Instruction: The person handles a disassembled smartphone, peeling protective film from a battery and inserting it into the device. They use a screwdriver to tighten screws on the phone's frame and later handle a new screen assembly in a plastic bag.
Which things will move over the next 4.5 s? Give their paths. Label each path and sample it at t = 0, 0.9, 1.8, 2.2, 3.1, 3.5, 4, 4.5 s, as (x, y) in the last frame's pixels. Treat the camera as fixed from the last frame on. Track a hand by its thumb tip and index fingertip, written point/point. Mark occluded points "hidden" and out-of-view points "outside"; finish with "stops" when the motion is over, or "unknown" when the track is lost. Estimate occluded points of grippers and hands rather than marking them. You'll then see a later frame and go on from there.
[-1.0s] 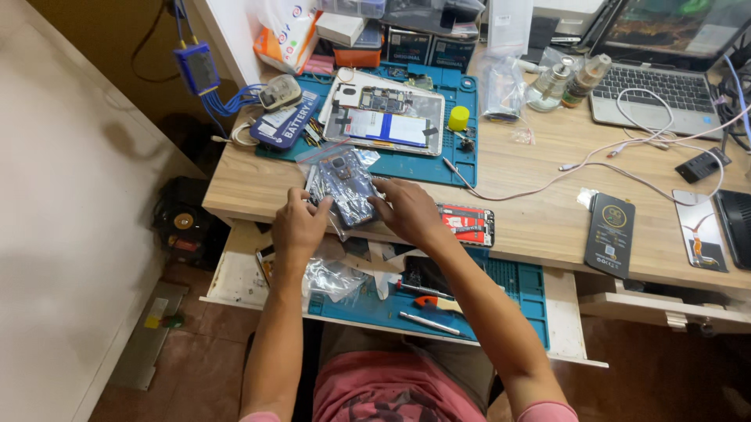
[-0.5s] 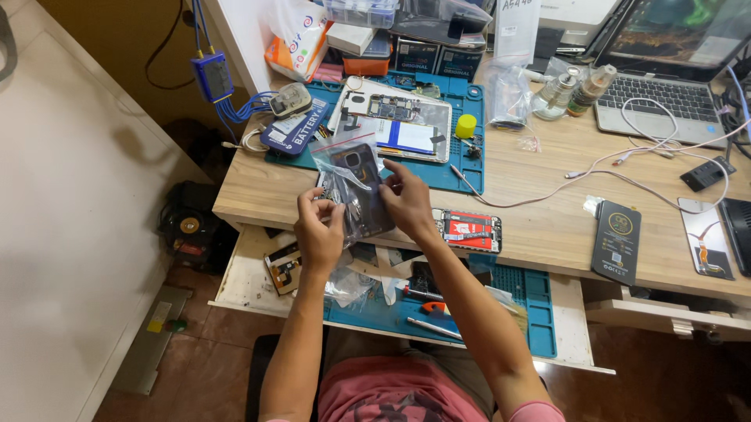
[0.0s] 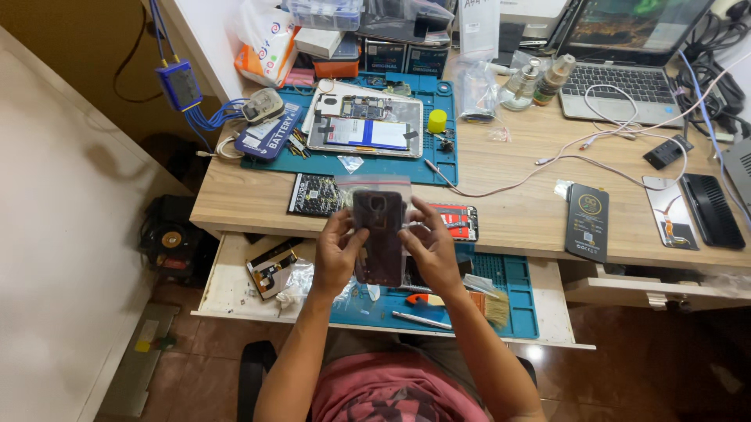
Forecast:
clear zip plastic bag: (379, 231) (399, 260) (392, 279) (397, 276) (420, 249) (422, 247) (409, 243) (396, 239)
dark blue phone back cover: (379, 237) (412, 256) (389, 276) (388, 273) (417, 245) (422, 241) (440, 230) (503, 215)
left hand: (368, 231)/(361, 209) (384, 259)/(391, 239) (379, 272)/(391, 256) (386, 275)/(391, 246) (367, 234)/(397, 235) (372, 241)/(390, 239) (361, 240)/(377, 237) (349, 239)/(364, 235)
right hand: (402, 234)/(415, 199) (414, 243)/(427, 217) (419, 274)/(414, 261) (406, 274)/(408, 283) (457, 231)/(455, 249) (470, 226)/(472, 238) (486, 228)/(491, 245) (540, 224)/(537, 236)

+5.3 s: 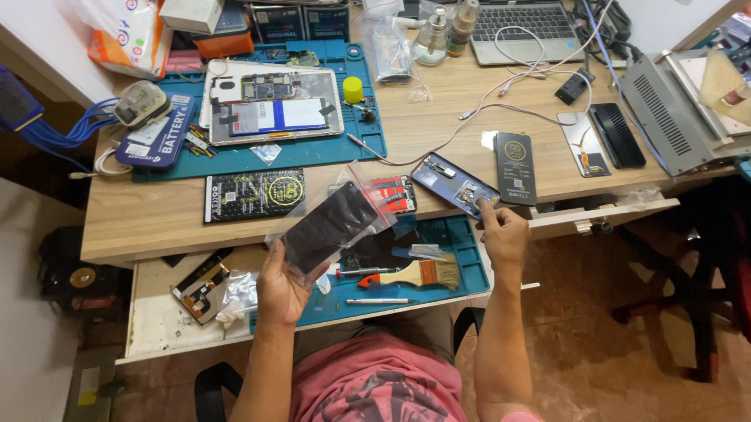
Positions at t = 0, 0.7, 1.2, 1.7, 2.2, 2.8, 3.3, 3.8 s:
clear zip plastic bag: (331, 225) (355, 232) (356, 227) (340, 236) (323, 230) (322, 232) (328, 232) (340, 232)
dark blue phone back cover: (456, 188) (435, 202) stops
phone screen with silver back: (329, 227) (354, 232) (387, 206) (433, 188) (426, 186) (427, 191) (403, 118) (386, 122)
left hand: (277, 240)/(294, 230) (300, 239)/(320, 230) (297, 239)/(322, 226) (283, 244)/(305, 228) (265, 246)/(288, 230) (265, 247)/(288, 232) (266, 246)/(290, 229) (278, 242)/(304, 225)
right hand: (480, 200)/(476, 222) (403, 209)/(393, 217) (434, 186)/(434, 202) (482, 181)/(479, 193) (446, 221)/(440, 220) (445, 220)/(444, 213) (405, 141)/(412, 139) (392, 206)/(376, 204)

